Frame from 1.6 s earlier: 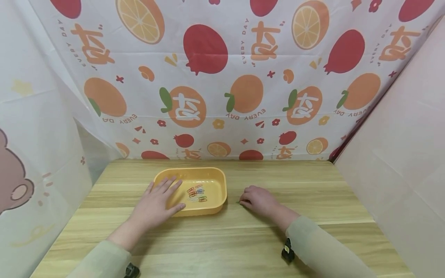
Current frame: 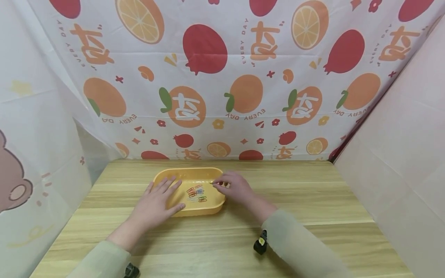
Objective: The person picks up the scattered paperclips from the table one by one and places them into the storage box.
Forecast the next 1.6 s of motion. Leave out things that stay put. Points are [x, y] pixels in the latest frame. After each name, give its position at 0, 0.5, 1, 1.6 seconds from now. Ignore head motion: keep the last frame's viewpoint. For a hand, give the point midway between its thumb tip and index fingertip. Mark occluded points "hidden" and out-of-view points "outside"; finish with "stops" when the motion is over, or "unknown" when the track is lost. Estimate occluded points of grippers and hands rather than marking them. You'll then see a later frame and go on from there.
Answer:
green paperclip: [212, 183] [196, 188] [193, 198] [194, 203]
right hand: [202, 186] [185, 191] [183, 202] [186, 205]

